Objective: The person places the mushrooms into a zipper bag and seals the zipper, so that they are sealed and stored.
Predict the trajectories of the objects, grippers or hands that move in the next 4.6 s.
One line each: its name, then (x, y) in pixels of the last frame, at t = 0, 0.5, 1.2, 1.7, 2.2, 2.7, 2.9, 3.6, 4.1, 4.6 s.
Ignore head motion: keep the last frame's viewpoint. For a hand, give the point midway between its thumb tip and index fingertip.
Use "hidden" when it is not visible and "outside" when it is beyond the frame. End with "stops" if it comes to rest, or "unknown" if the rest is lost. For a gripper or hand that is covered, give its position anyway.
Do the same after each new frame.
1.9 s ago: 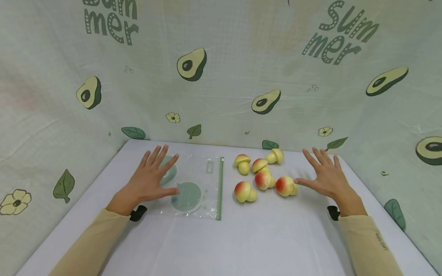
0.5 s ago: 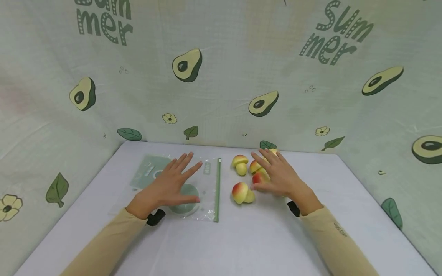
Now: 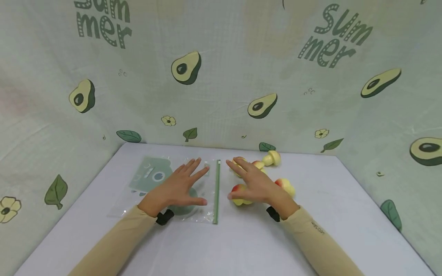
yellow toy mushroom with reddish cap: (240, 196) hidden hidden (249, 187) (253, 184) (256, 183) stops
right hand: (229, 181) (208, 186) (208, 188) (209, 189) (214, 188) (217, 189) stops

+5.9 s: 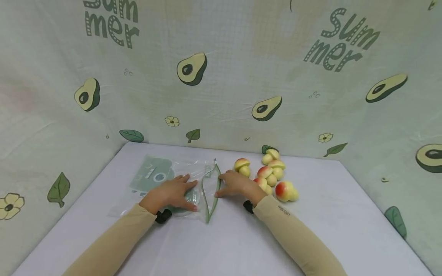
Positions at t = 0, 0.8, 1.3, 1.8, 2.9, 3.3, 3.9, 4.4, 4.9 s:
left hand: (197, 197) (202, 189) (200, 191) (205, 184) (208, 191) (210, 185) stops
right hand: (218, 188) (218, 189) (218, 188) (218, 188) (218, 188) (218, 188) (218, 188) (218, 188) (222, 172)

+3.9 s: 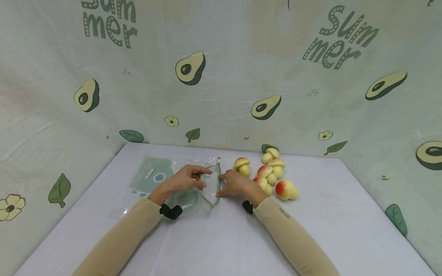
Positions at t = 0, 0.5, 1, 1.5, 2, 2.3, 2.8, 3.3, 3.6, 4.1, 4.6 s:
right hand: (218, 187) (218, 187) (221, 171) (238, 160) (242, 162) (241, 165) (239, 166) (238, 167) (238, 167) (238, 167) (236, 164)

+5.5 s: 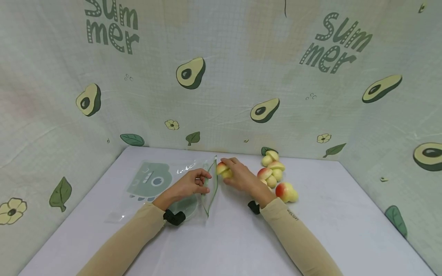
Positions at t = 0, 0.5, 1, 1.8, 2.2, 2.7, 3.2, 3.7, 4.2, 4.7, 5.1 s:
yellow toy mushroom with reddish cap: (224, 170) (222, 174) (220, 176) (219, 175) (218, 175) (217, 176) (216, 178) (215, 180) stops
right hand: (223, 171) (221, 174) (221, 177) (222, 176) (221, 178) (220, 180) (218, 182) stops

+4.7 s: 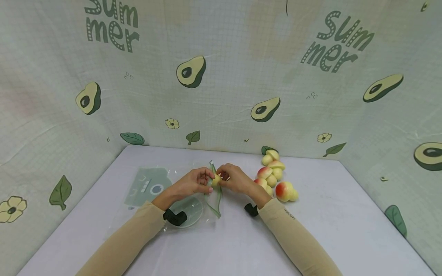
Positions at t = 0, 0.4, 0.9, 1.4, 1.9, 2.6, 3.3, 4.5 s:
right hand: (218, 181) (217, 181) (217, 181) (222, 175) (227, 175) (246, 180) (257, 186) (260, 189)

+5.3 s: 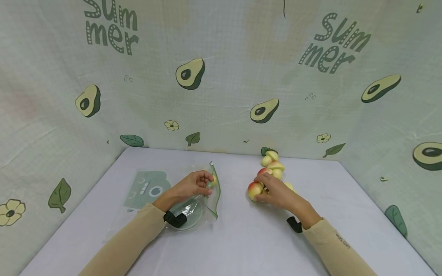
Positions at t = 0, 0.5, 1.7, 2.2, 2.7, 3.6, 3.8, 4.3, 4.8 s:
yellow toy mushroom with reddish cap: (257, 191) (255, 191) (254, 190) (248, 187) (240, 182) (232, 178) (230, 178) (227, 180) (224, 181)
right hand: (256, 193) (254, 193) (253, 191) (247, 188) (239, 183) (231, 178) (230, 178) (226, 181) (223, 182)

